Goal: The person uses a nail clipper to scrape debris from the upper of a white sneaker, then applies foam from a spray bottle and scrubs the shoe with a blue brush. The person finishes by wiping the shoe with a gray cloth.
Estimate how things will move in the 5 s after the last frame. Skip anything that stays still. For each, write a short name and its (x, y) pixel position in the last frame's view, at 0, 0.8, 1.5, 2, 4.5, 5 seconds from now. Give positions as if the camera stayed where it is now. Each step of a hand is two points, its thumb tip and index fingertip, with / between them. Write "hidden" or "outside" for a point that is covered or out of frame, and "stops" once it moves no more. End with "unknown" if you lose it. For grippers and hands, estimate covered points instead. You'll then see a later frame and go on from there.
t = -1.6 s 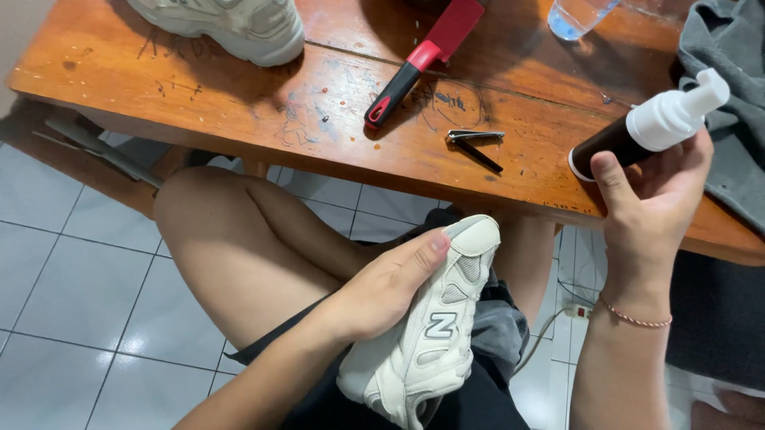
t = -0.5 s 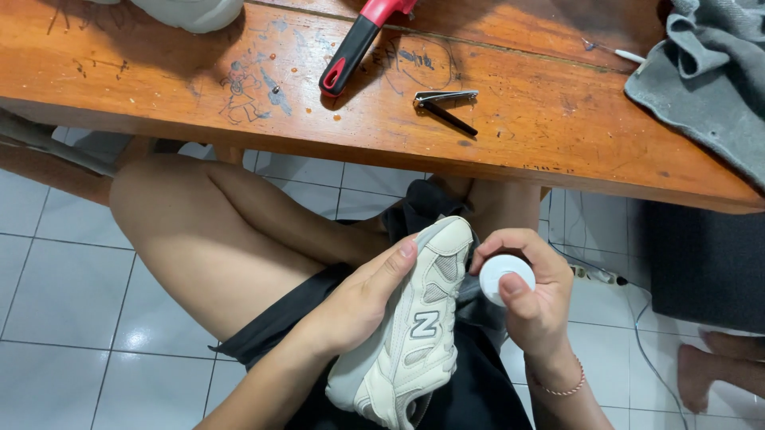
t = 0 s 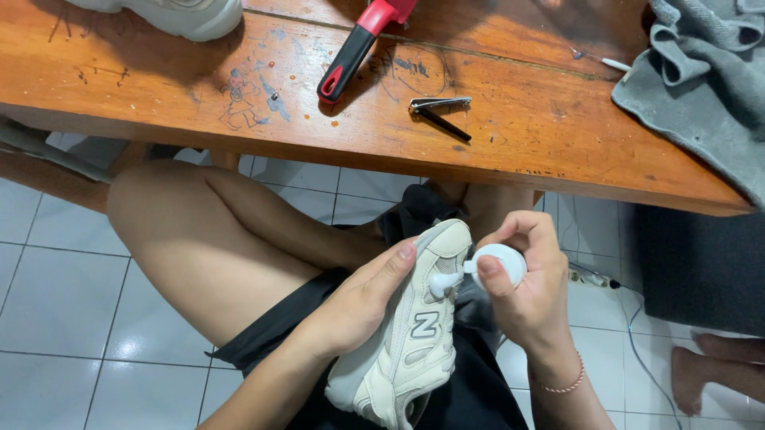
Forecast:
white New Balance sneaker: (411, 326) (411, 325) (403, 300) (404, 300) (351, 304) (385, 331)
black foam bottle with white pump: (496, 270) (616, 54) stops
blue double-ended brush: hidden outside outside outside hidden (545, 247)
left hand: (412, 245)/(444, 234) (422, 278)/(425, 262) (394, 269)/(409, 274) (395, 264)/(412, 272) (357, 231)/(392, 215) (384, 265)/(418, 256)
right hand: (482, 256)/(501, 237) outside outside outside unknown

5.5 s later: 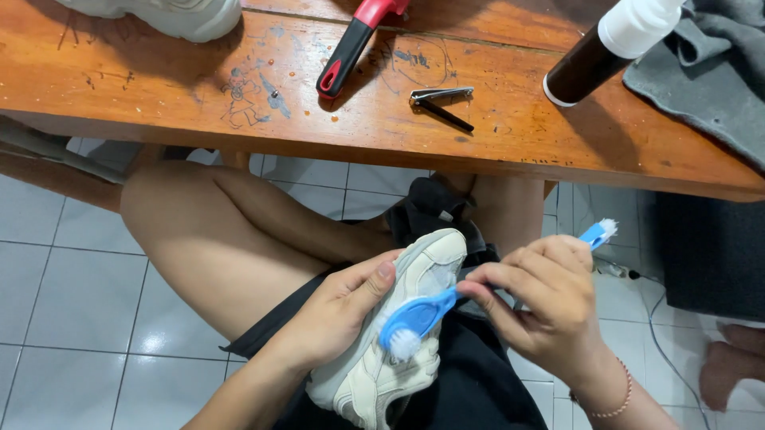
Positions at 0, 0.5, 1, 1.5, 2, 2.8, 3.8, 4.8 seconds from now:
blue double-ended brush: (496, 284) (525, 263) (555, 239) (537, 250) (517, 280) (539, 238) (536, 244) (492, 289)
left hand: (391, 265)/(421, 255) (392, 263)/(425, 251) (385, 261)/(419, 249) (385, 260)/(416, 248) (384, 260)/(418, 249) (365, 258)/(409, 258) (372, 255)/(408, 243) (371, 255)/(402, 239)
right hand: (478, 263)/(483, 266) (490, 265)/(497, 271) (509, 250)/(505, 257) (498, 236)/(512, 251) (490, 255)/(495, 260) (501, 252)/(502, 256) (492, 248)/(499, 256) (477, 273)/(482, 279)

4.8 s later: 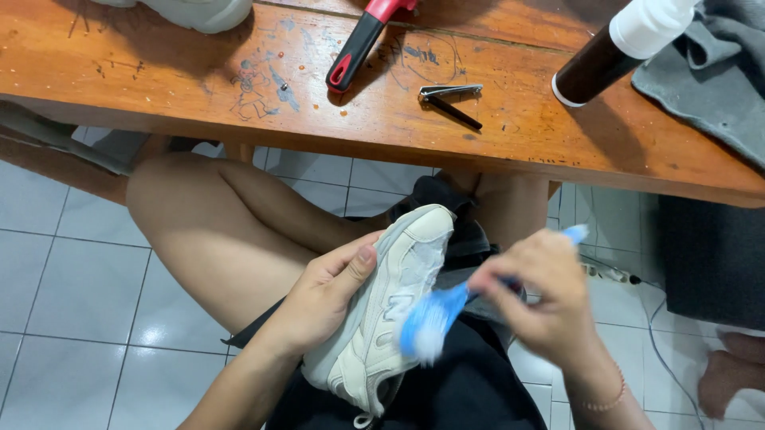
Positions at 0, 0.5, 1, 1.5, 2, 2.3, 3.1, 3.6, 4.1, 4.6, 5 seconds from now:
white New Balance sneaker: (380, 311) (377, 308) (379, 312) (382, 317) (386, 318) (385, 318) (391, 309) (387, 302) (370, 276) (372, 282) (381, 310)
blue double-ended brush: (493, 284) (477, 301) (480, 282) (514, 244) (537, 226) (544, 222) (479, 304) (462, 306) (456, 307) (453, 303) (512, 244)
left hand: (373, 248)/(404, 232) (363, 244)/(400, 228) (376, 251)/(397, 233) (377, 251)/(408, 236) (381, 255)/(401, 239) (370, 247)/(397, 239) (388, 260)/(395, 234) (384, 248)/(394, 230) (356, 221)/(377, 223) (360, 226)/(381, 224) (379, 243)/(403, 226)
right hand: (477, 268)/(482, 274) (475, 280)/(472, 286) (458, 270)/(470, 266) (481, 246)/(492, 245) (489, 230)/(499, 236) (485, 231)/(505, 239) (458, 294)/(474, 285) (416, 297)/(445, 292) (410, 301)/(437, 299) (409, 300)/(436, 296) (471, 237)/(486, 239)

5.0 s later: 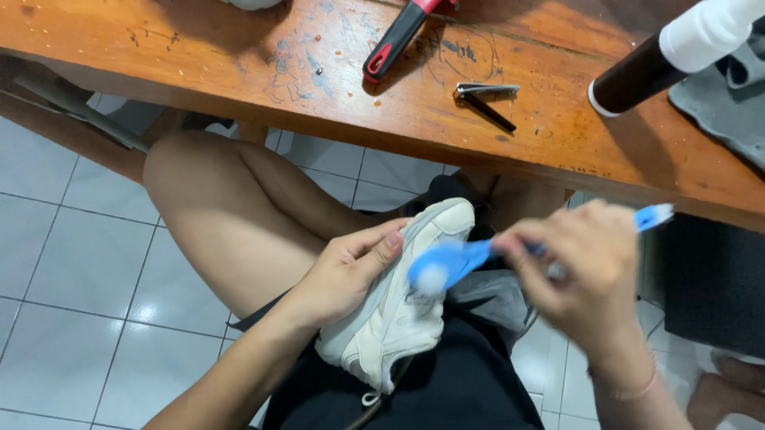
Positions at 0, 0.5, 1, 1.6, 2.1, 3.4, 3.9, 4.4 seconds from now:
white New Balance sneaker: (394, 301) (397, 302) (397, 301) (395, 304) (395, 298) (385, 312) (373, 305) (389, 295)
blue double-ended brush: (535, 245) (515, 270) (541, 249) (538, 255) (512, 276) (612, 213) (574, 226) (535, 240)
left hand: (399, 233)/(422, 219) (397, 238)/(423, 222) (394, 237)/(425, 224) (376, 227)/(421, 243) (366, 231)/(429, 240) (375, 251)/(457, 298) (370, 228)/(406, 232) (391, 228)/(399, 198)
right hand: (494, 235)/(509, 237) (508, 239)/(509, 248) (496, 245)/(511, 250) (524, 232)/(524, 238) (516, 250)/(509, 255) (541, 224)/(564, 223) (525, 214)/(538, 221) (500, 221)/(515, 226)

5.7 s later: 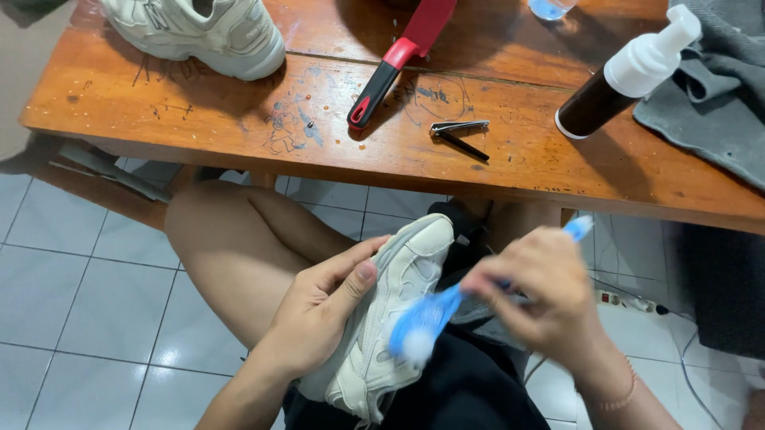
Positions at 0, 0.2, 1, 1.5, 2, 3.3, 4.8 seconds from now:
white New Balance sneaker: (380, 320) (381, 321) (384, 325) (381, 324) (380, 329) (390, 308) (336, 311)
blue double-ended brush: (490, 284) (489, 290) (541, 219) (555, 225) (541, 239) (480, 291) outside
left hand: (370, 263)/(393, 237) (371, 264)/(398, 240) (371, 268)/(398, 241) (363, 263)/(405, 240) (360, 266)/(406, 245) (372, 270)/(386, 238) (305, 253)/(346, 225)
right hand: (469, 277)/(477, 279) (481, 266)/(484, 268) (485, 232)/(500, 235) (512, 232)/(515, 237) (509, 233)/(520, 239) (454, 270)/(474, 267) outside

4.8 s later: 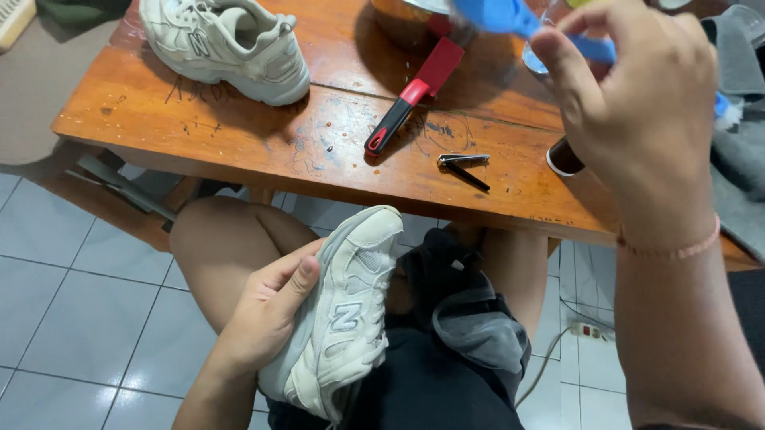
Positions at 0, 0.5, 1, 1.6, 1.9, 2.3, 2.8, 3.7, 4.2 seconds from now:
white New Balance sneaker: (337, 317) (337, 321) (373, 340) (391, 311) (378, 350) (378, 349) (359, 407) (384, 353) (380, 335)
gray cloth: (478, 325) (478, 325) (490, 328) (409, 341) (433, 282) (447, 275) (410, 317) (467, 280) (472, 275)
left hand: (313, 259)/(349, 238) (320, 264)/(356, 252) (376, 284)/(400, 277) (402, 288)/(410, 280) (394, 290)/(408, 282) (392, 285)/(404, 279) (380, 280)/(410, 289) (402, 298)/(418, 287) (385, 282)/(410, 266)
right hand: (532, 25)/(558, 44) (467, 55)/(459, 59) (501, 332)/(502, 326) (371, 401)/(377, 354) (422, 281)/(440, 274) (437, 290)/(453, 281) (358, 377)/(382, 367) (419, 299)/(438, 297) (475, 282)/(482, 265)

